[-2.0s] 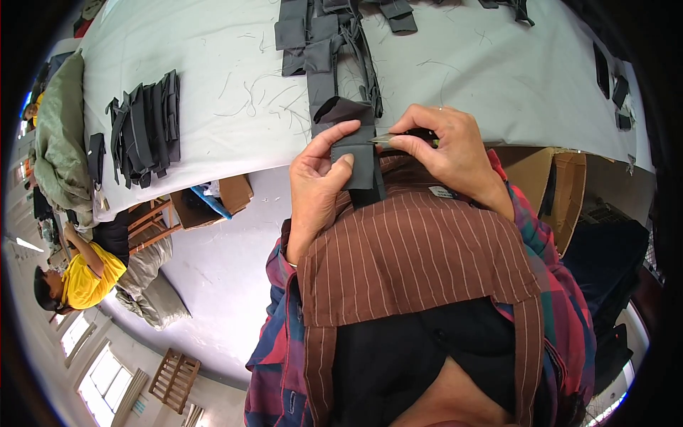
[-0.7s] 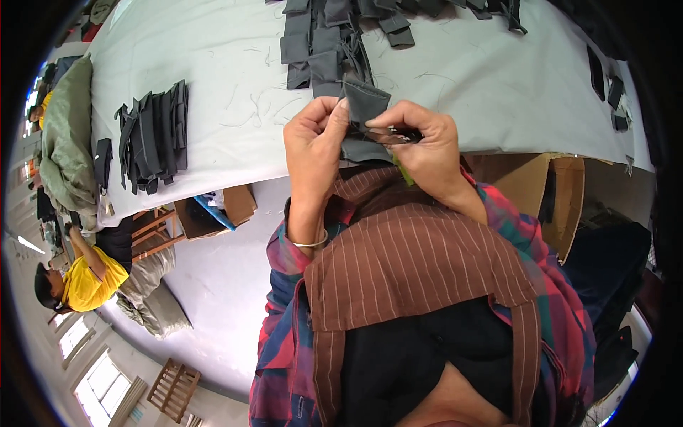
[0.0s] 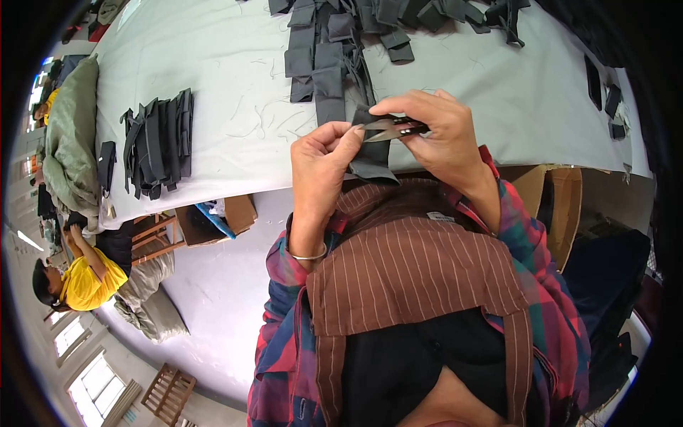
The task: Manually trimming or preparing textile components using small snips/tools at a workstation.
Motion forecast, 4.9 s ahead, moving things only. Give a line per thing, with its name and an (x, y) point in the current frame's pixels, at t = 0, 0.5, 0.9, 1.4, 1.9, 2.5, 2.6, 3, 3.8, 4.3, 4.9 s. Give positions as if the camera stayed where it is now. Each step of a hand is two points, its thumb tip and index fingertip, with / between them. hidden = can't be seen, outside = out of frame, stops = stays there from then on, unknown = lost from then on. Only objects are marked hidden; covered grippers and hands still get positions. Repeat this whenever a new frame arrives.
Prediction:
black thread snips with a green cord: (393, 128) (421, 122) (410, 131) (401, 98) (388, 127) (386, 122) (386, 122) (386, 125) stops
dark gray sewn fabric strip: (370, 147) (344, 144) (382, 164) (358, 158) (347, 150) (353, 155) (353, 154) (354, 150) (353, 157) (359, 158) (373, 152)
left hand: (359, 129)/(363, 132) (330, 133)/(336, 137) (373, 145)/(374, 141) (353, 142)/(367, 141) (337, 134)/(351, 138) (343, 136)/(357, 139) (341, 135)/(356, 138) (341, 132)/(352, 128) (341, 136)/(351, 130) (344, 138)/(352, 129) (360, 129)/(363, 135)
right hand: (398, 126)/(385, 110) (403, 130)/(403, 120) (382, 135)/(391, 137) (386, 107)/(375, 100) (384, 135)/(383, 114) (383, 132)/(384, 111) (384, 131)/(386, 113) (380, 131)/(388, 121) (384, 132)/(388, 119) (381, 133)/(393, 129) (388, 131)/(392, 124)

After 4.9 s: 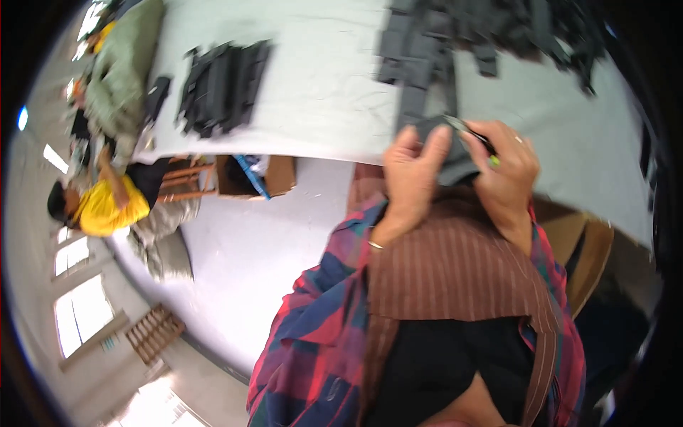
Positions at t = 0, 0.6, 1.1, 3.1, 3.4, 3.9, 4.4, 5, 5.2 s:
black thread snips with a green cord: (472, 133) (479, 124) (466, 140) (477, 146) (482, 147) (483, 152) (458, 158) (440, 175) (442, 172)
dark gray sewn fabric strip: (448, 152) (443, 145) (416, 154) (426, 98) (428, 99) (431, 111) (431, 118) (428, 128) (428, 125)
left hand: (443, 127)/(443, 133) (442, 131)/(433, 145) (414, 138)/(423, 133) (427, 138)/(418, 131) (426, 138)/(417, 132) (428, 142)/(415, 135) (430, 153)/(421, 145) (414, 137)/(416, 133) (413, 130)/(423, 124)
right hand: (468, 136)/(473, 131) (477, 130)/(476, 121) (462, 145)/(470, 135) (477, 153)/(477, 139) (478, 155)/(481, 143) (474, 159)/(483, 152) (459, 167)/(461, 154) (445, 173)/(444, 168) (447, 166)/(443, 161)

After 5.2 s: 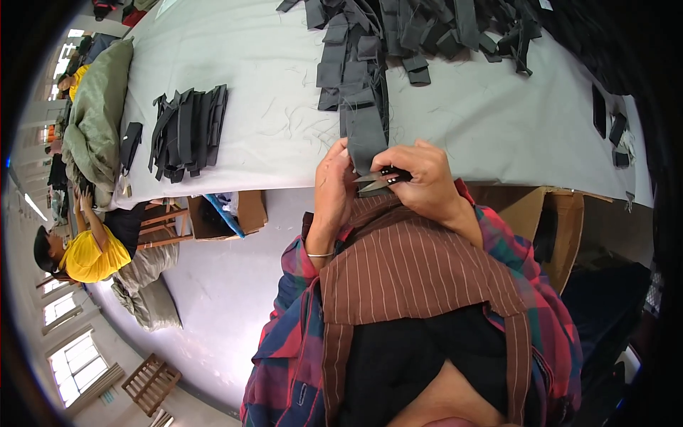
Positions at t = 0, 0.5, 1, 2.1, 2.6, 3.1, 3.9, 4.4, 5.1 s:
black thread snips with a green cord: (384, 178) (421, 149) (414, 136) (405, 136) (391, 152) (399, 145) (395, 150) (403, 137) (406, 113)
dark gray sewn fabric strip: (365, 139) (368, 143) (373, 144) (384, 148) (379, 147) (379, 148) (380, 139) (377, 137) (384, 130)
left hand: (352, 146)/(361, 139) (362, 153)/(365, 142) (367, 158)/(370, 144) (380, 176)/(381, 152) (377, 179)/(378, 157) (375, 176)/(378, 155) (376, 176)/(379, 155) (374, 172)/(378, 152) (386, 181)/(382, 164)
right hand: (389, 172)/(382, 168) (408, 158)/(406, 143) (404, 139)/(406, 128) (400, 140)/(407, 133) (388, 161)/(389, 148) (393, 149)/(398, 143) (391, 155)/(395, 145) (394, 145)/(402, 134) (381, 133)/(399, 94)

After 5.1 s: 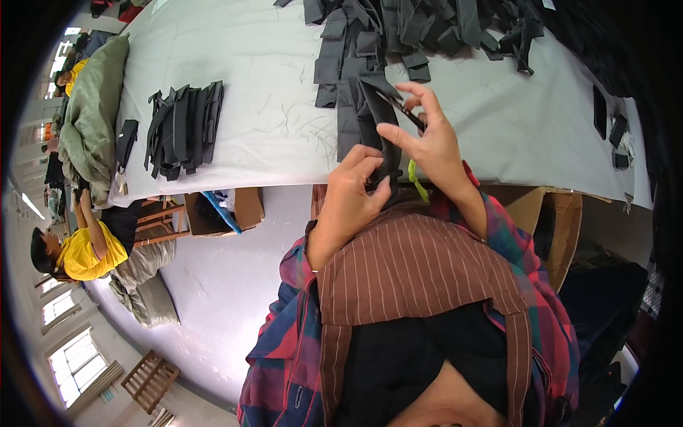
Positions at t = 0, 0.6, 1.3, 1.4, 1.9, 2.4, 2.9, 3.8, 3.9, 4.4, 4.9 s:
black thread snips with a green cord: (406, 111) (419, 78) (427, 106) (397, 112) (461, 102) (423, 141) (405, 157) (405, 145) (402, 145) (402, 148) (415, 127)
dark gray sewn fabric strip: (382, 128) (396, 124) (369, 151) (371, 153) (364, 161) (348, 139) (342, 147) (358, 138) (359, 138) (362, 137) (346, 138)
left hand: (384, 180)/(381, 163) (393, 176)/(389, 147) (377, 146)/(372, 133) (381, 147)/(373, 133) (369, 148)/(349, 132) (356, 125)/(339, 118) (340, 131)/(336, 127) (369, 131)/(354, 111) (371, 132)/(355, 111) (371, 135)/(361, 112) (335, 132)/(335, 107)
right hand: (379, 132)/(398, 92) (400, 80)/(399, 85) (397, 109)/(394, 83) (387, 118)/(383, 100) (437, 103)/(439, 106) (417, 149)/(415, 132) (393, 165)/(396, 152) (411, 152)/(409, 139) (406, 153)/(407, 142) (406, 151)/(405, 145) (416, 132)/(409, 120)

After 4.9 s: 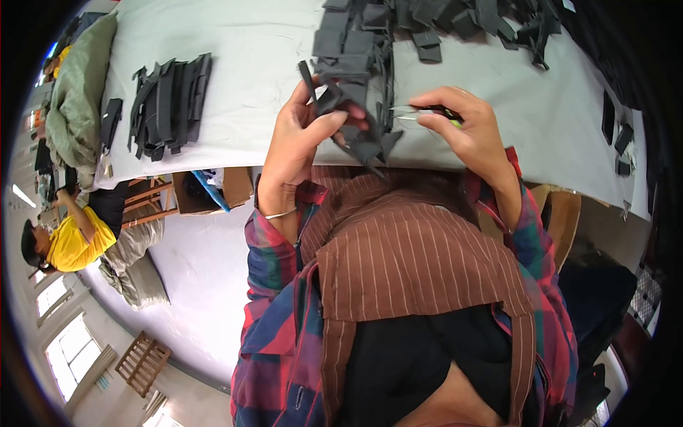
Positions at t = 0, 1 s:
black thread snips with a green cord: (425, 112) (373, 140)
dark gray sewn fabric strip: (348, 120) (236, 127)
left hand: (336, 112)/(337, 84) (202, 108)/(214, 62)
right hand: (425, 118)/(419, 105) (368, 150)/(360, 137)

